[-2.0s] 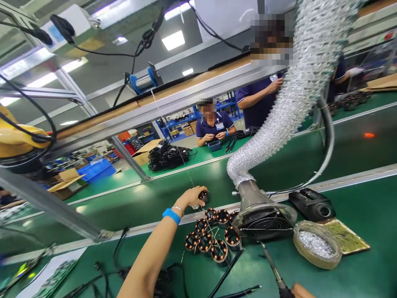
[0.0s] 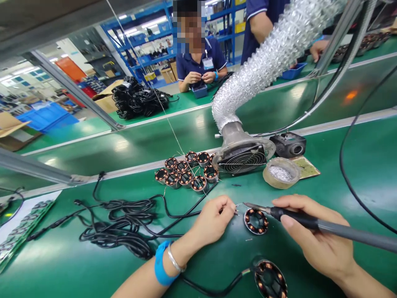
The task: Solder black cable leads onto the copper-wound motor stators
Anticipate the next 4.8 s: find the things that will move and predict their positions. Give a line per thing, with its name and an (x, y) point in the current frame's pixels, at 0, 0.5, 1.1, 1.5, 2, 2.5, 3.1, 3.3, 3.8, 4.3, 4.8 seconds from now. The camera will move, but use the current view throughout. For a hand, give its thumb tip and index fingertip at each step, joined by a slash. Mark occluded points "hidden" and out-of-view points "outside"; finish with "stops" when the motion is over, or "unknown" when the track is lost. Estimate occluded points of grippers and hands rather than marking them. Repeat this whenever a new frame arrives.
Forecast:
soldering iron: (304, 220) (294, 216) (284, 235) (284, 240) (286, 237) (281, 246) (286, 241) (285, 239) (268, 217) (261, 220) (263, 216)
copper-wound stator: (256, 220) (256, 220) (256, 220) (256, 220) (256, 220) (256, 220) (256, 220) (256, 220) (250, 221) stops
left hand: (236, 204)/(233, 216) (233, 207)/(232, 216) (234, 207)/(232, 217) (236, 207)/(232, 217) (235, 207)/(232, 217) (235, 206)/(232, 217) (235, 206)/(232, 217) (235, 206)/(231, 217) (237, 207)/(232, 219) (238, 210)/(234, 220) (240, 212)/(235, 221)
right hand: (282, 211)/(274, 205) (276, 209)/(272, 205) (272, 227)/(263, 220) (272, 230)/(262, 222) (274, 229)/(265, 222) (269, 235)/(259, 228) (275, 231)/(264, 225) (277, 231)/(265, 222) (255, 211)/(244, 208) (249, 214)/(238, 212) (251, 211)/(243, 204)

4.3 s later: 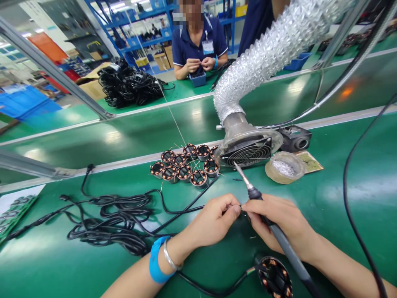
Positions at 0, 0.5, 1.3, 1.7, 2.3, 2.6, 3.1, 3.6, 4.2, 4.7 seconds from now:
soldering iron: (268, 219) (269, 213) (317, 223) (311, 229) (320, 237) (316, 222) (278, 227) (264, 221) (272, 216) (316, 241)
copper-wound stator: (251, 216) (254, 216) (261, 217) (261, 217) (261, 217) (261, 217) (254, 215) (252, 215) (252, 209) (258, 209)
bunch of black cables: (113, 234) (116, 232) (117, 235) (119, 234) (121, 232) (120, 232) (116, 237) (104, 242) (106, 243) (107, 241)
left hand: (242, 206)/(237, 217) (244, 208)/(238, 218) (241, 210)/(238, 222) (242, 211)/(239, 224) (245, 210)/(239, 223) (244, 210)/(238, 226) (244, 218)/(243, 232) (253, 217)/(241, 229) (246, 209)/(237, 220) (246, 212)/(240, 226)
right hand: (255, 212)/(244, 210) (256, 208)/(249, 201) (296, 216)/(288, 216) (295, 223)/(285, 224) (305, 232)/(291, 227) (296, 218)/(289, 200) (262, 222)/(251, 225) (259, 233)/(245, 222) (259, 213)/(254, 212) (293, 230)/(278, 209)

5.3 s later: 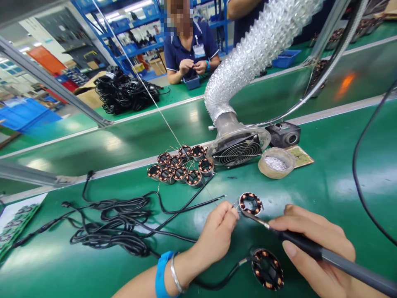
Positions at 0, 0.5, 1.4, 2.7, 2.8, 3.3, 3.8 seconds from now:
soldering iron: (299, 241) (302, 244) (302, 243) (322, 205) (311, 209) (260, 211) (258, 205)
copper-wound stator: (250, 204) (250, 204) (250, 204) (250, 204) (250, 204) (242, 205) (241, 203)
left hand: (237, 208)/(235, 221) (236, 208)/(235, 223) (238, 208)/(235, 221) (241, 213)/(235, 217) (242, 213)/(231, 214) (237, 207)/(230, 212) (239, 204)/(235, 208)
right hand: (287, 240)/(275, 230) (290, 244)/(275, 232) (292, 242)/(276, 232) (303, 190)/(297, 178) (285, 197)/(277, 191) (248, 209)/(238, 205) (244, 207)/(237, 201)

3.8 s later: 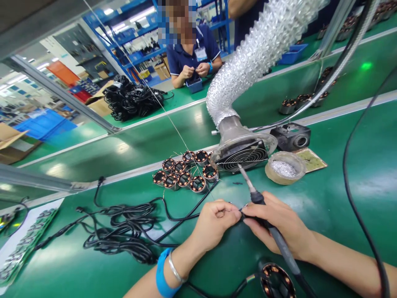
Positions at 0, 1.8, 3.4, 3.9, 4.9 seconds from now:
soldering iron: (265, 215) hidden (175, 168) (181, 127) hidden
copper-wound stator: (247, 212) hidden (149, 190) (144, 180) (132, 158)
copper-wound stator: (277, 281) hidden (148, 208) (141, 194) (125, 164)
bunch of black cables: (121, 243) (29, 294) (5, 150) (121, 146) (96, 160)
left hand: (245, 214)/(241, 217) (72, 249)/(93, 238) outside (126, 167)/(122, 162) (159, 169)/(157, 165)

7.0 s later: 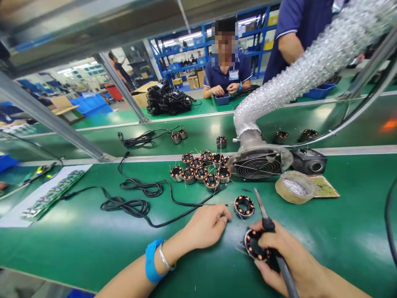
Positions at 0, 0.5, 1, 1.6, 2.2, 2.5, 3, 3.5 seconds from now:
soldering iron: (271, 234) (270, 237) (272, 233) (270, 234) (273, 228) (271, 229) (289, 232) (303, 215)
copper-wound stator: (257, 244) (260, 254) (257, 243) (256, 242) (260, 242) (260, 241) (266, 253) (266, 253)
black power cable: (143, 187) (143, 187) (143, 187) (143, 187) (144, 187) (143, 188) (149, 197) (158, 191)
left hand: (224, 220)/(230, 224) (236, 238)/(235, 245) (245, 250)/(235, 253) (250, 261)/(238, 254) (211, 207)/(212, 205) (83, 154)/(97, 169) (228, 214)/(231, 208) (247, 193)/(249, 188)
right hand: (265, 252)/(259, 247) (264, 259)/(257, 252) (262, 252)/(257, 242) (264, 250)/(257, 241) (266, 250)/(260, 242) (266, 250)/(262, 244) (280, 252)/(277, 243) (282, 216)/(284, 213)

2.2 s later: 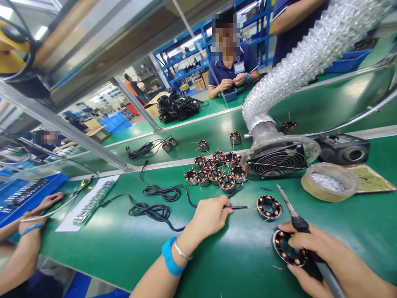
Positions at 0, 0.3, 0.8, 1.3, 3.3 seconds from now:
soldering iron: (304, 232) (302, 233) (326, 237) (343, 216) (316, 216)
copper-wound stator: (269, 208) (269, 208) (269, 208) (269, 208) (275, 224)
copper-wound stator: (290, 247) (289, 247) (299, 261) stops
black power cable: (163, 192) (162, 193) (167, 202) (173, 196) (156, 207)
left hand: (229, 208)/(230, 206) (103, 168)/(117, 179) (247, 216)/(251, 210) (267, 191)/(269, 186) (247, 231)/(245, 226)
right hand: (298, 256)/(289, 247) (298, 257)/(291, 250) (316, 261)/(311, 251) (314, 218)/(316, 214) (288, 236)/(289, 233)

